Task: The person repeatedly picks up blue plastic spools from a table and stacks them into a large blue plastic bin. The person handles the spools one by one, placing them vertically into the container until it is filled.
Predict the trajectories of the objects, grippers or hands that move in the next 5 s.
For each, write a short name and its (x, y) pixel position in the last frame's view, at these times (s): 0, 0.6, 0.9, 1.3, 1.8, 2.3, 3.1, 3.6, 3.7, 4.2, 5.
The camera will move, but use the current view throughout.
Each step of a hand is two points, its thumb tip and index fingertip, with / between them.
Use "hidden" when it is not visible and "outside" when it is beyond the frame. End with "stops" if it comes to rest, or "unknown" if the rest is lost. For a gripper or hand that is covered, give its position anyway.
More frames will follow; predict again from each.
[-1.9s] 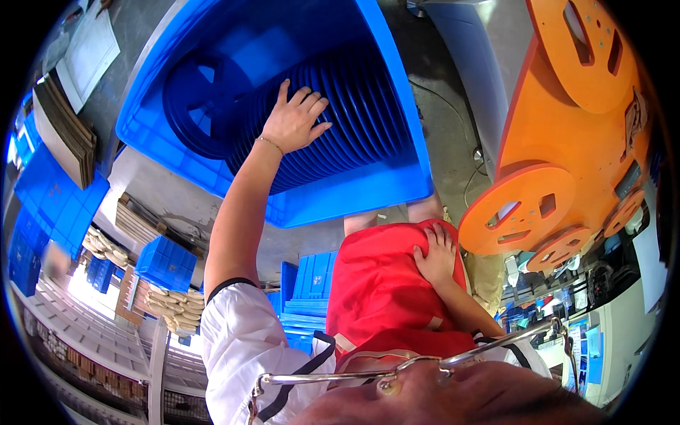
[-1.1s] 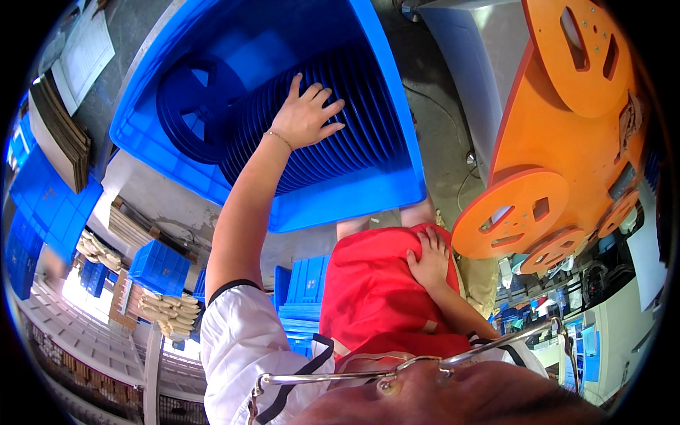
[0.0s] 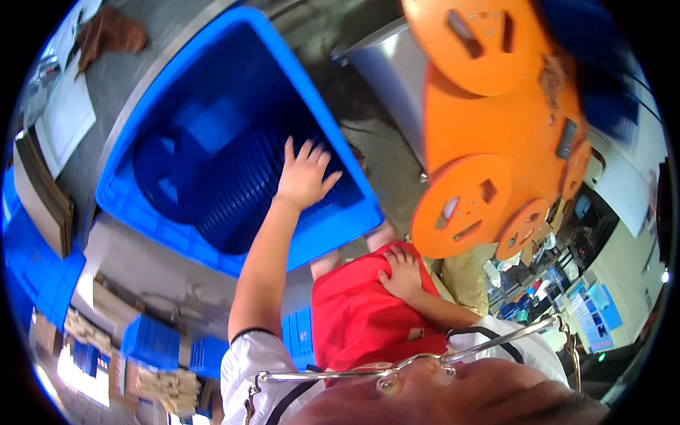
blue plastic spool: hidden hidden hidden hidden hidden (560, 52) (590, 56) hidden outside outside hidden
blue plastic spool: hidden hidden hidden hidden hidden hidden hidden (623, 78) (623, 78) (511, 21) outside
right hand: (383, 272)/(389, 252) (432, 205)/(429, 193) unknown

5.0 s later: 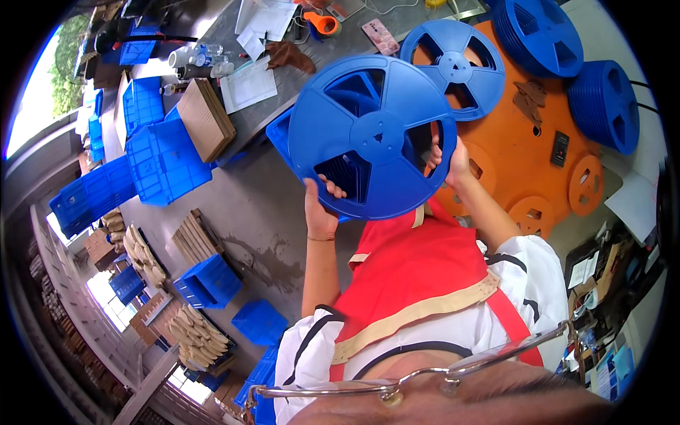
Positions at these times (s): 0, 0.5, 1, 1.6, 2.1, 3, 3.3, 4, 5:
blue plastic spool: (374, 136) (350, 178) (349, 171) hidden hidden hidden hidden hidden hidden
blue plastic spool: (455, 68) (454, 69) (399, 114) (342, 190) (344, 185) hidden hidden hidden hidden
blue plastic spool: hidden hidden (459, 62) (451, 68) (417, 97) (358, 171) (352, 175) (342, 195) hidden
blue plastic spool: hidden hidden hidden hidden (451, 68) (451, 68) (451, 68) (429, 82) (353, 188)
left hand: (304, 180)/(324, 178) (308, 195)/(322, 196) (308, 182)/(331, 171) (302, 213)/(315, 210) (306, 201)/(323, 191) (306, 225)/(320, 217) (301, 235)/(318, 226) (302, 213)/(316, 204) (315, 221)/(325, 211)
right hand: (451, 129)/(436, 139) (445, 122)/(449, 107) (474, 132)/(461, 132) (446, 122)/(453, 101) (489, 118)/(471, 122) (431, 123)/(418, 135) (430, 119)/(425, 128) (460, 118)/(458, 114) (441, 120)/(448, 106)

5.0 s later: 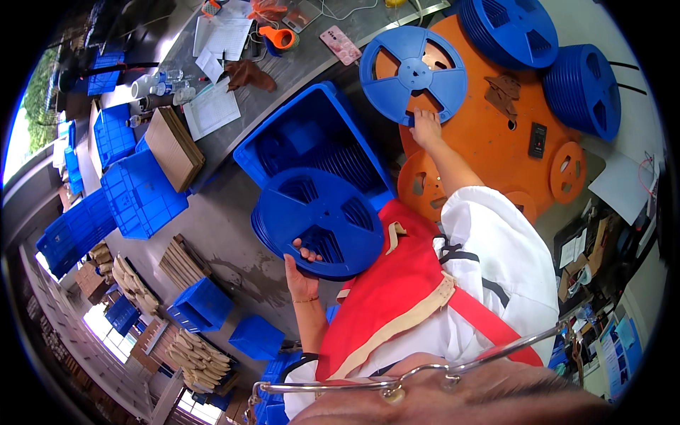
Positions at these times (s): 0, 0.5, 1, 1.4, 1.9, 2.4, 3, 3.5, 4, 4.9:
blue plastic spool: (413, 74) (377, 116) (324, 192) (324, 217) hidden hidden hidden hidden hidden hidden
blue plastic spool: hidden (413, 73) (413, 73) (411, 87) (337, 175) (293, 241) (288, 244) (303, 180) (285, 173) (272, 163)
left hand: (288, 253)/(298, 241) (294, 238)/(304, 226) (311, 240)/(306, 230) (297, 257)/(303, 245) (280, 264)/(290, 249) (304, 280)/(302, 268) (309, 273)/(311, 264) (286, 282)/(297, 275) (290, 284)/(297, 278) (305, 276)/(315, 261)
right hand: (410, 126)/(416, 110) (458, 126)/(443, 130) (404, 130)/(405, 125) (406, 133)/(409, 121) (419, 166)/(405, 173) (327, 241)/(342, 214) (316, 265)/(315, 244) (305, 211)/(309, 192) (280, 188)/(292, 184) (303, 262)/(305, 250)

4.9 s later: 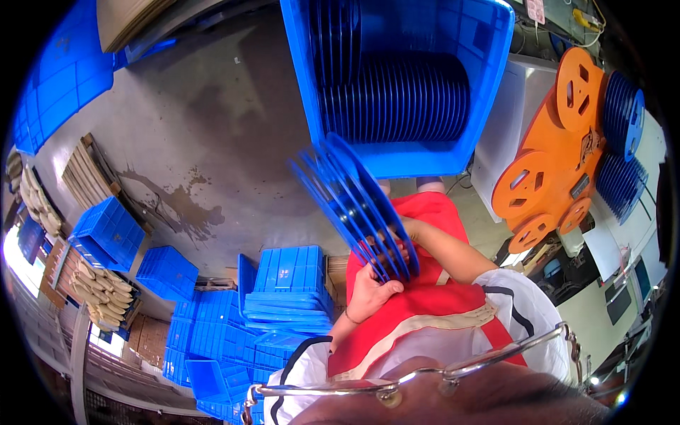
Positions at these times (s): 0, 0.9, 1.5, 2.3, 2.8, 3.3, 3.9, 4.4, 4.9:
blue plastic spool: (633, 124) (633, 124) (633, 124) (633, 124) (635, 126) (622, 116) (588, 101) (593, 112) (599, 157)
left hand: (403, 284)/(397, 248) (379, 276)/(375, 249) (373, 250)/(354, 229) (343, 236)/(338, 230) (370, 236)/(365, 234) (379, 251)/(371, 250) (397, 238)/(387, 230) (404, 218)/(392, 208) (547, 173)/(536, 157)
right hand: (371, 246)/(352, 214) (399, 85)/(384, 92) (416, 144)/(406, 129) (447, 144)/(446, 139) (619, 104)/(626, 109) (592, 79)/(595, 80) (555, 132)/(556, 120) (551, 138)/(557, 131) (600, 202)/(595, 200)

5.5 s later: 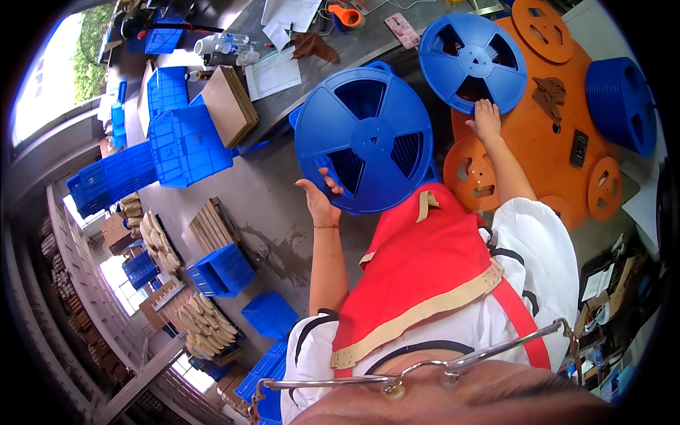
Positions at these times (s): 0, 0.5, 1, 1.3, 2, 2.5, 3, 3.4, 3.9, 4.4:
blue plastic spool: (365, 140) (373, 159) hidden hidden hidden hidden hidden hidden hidden hidden
blue plastic spool: (474, 62) (434, 98) (383, 137) (366, 171) hidden hidden hidden hidden hidden hidden
blue plastic spool: hidden (475, 62) (475, 62) (472, 61) (412, 117) (372, 154) (374, 151) hidden hidden hidden
blue plastic spool: hidden hidden hidden hidden (474, 60) (469, 62) (451, 83) (394, 135) (368, 171) hidden
blue plastic spool: hidden hidden hidden hidden hidden hidden hidden (471, 62) (471, 69) (421, 116)
left hand: (296, 181)/(324, 171) (321, 170)/(345, 164) (328, 166)/(342, 173) (326, 177)/(339, 180) (334, 161)/(357, 156) (330, 176)/(338, 171) (332, 166)/(347, 161) (342, 171)/(347, 170) (323, 187)/(336, 182) (333, 175)/(353, 168)
right hand: (468, 114)/(476, 99) (513, 124)/(491, 127) (460, 115)/(460, 114) (460, 115)/(470, 102) (476, 135)/(466, 138) (460, 117)/(465, 99) (516, 121)/(498, 118) (462, 127)/(456, 129) (454, 116)/(459, 104) (490, 137)/(479, 137)

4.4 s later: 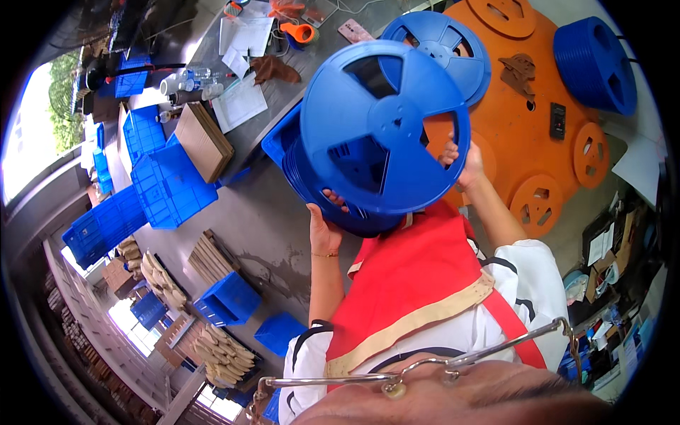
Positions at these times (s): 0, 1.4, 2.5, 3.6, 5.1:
blue plastic spool: (437, 57) (376, 145) (355, 182) (320, 136) (320, 136)
left hand: (308, 204)/(327, 192) (310, 211)/(322, 199) (339, 243)/(344, 235) (336, 242)/(344, 231) (368, 250)/(370, 247)
right hand: (462, 132)/(450, 135) (451, 139)/(437, 148) (360, 209)/(362, 204) (355, 221)/(361, 210) (384, 153)/(387, 150)

